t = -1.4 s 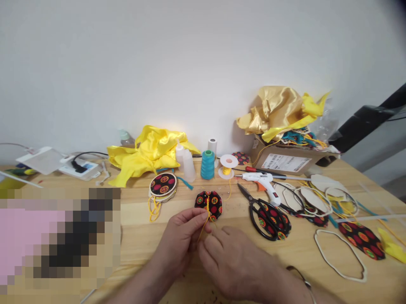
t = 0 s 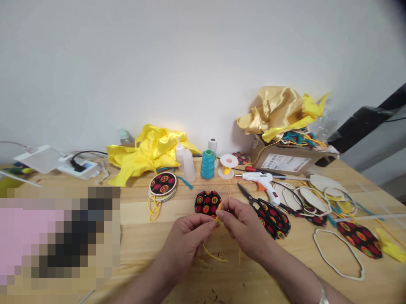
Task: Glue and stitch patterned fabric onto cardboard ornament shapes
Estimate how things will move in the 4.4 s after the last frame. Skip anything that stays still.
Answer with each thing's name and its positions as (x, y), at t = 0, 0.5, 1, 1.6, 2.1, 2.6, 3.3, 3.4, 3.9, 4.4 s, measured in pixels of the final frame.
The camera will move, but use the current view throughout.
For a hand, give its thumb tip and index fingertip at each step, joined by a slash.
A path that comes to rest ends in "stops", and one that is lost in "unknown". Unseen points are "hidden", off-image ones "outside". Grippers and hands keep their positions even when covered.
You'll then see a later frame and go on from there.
short yellow knotted cord: (216, 219) (216, 217) (216, 216) (218, 217) (217, 216) (215, 214) (210, 213) stops
left hand: (218, 221)/(220, 228) (215, 220)/(217, 228) (213, 216)/(214, 224) (220, 232)/(227, 240) (218, 222)/(220, 219) (217, 222)/(218, 227) (211, 214)/(211, 217) stops
right hand: (217, 211)/(222, 220) (215, 218)/(216, 220) (222, 209)/(223, 217) (218, 209)/(222, 217) (217, 216)/(220, 222) (216, 218)/(217, 221) (219, 211)/(223, 223) (221, 209)/(226, 220) (209, 242)/(210, 248) (219, 207)/(218, 211)

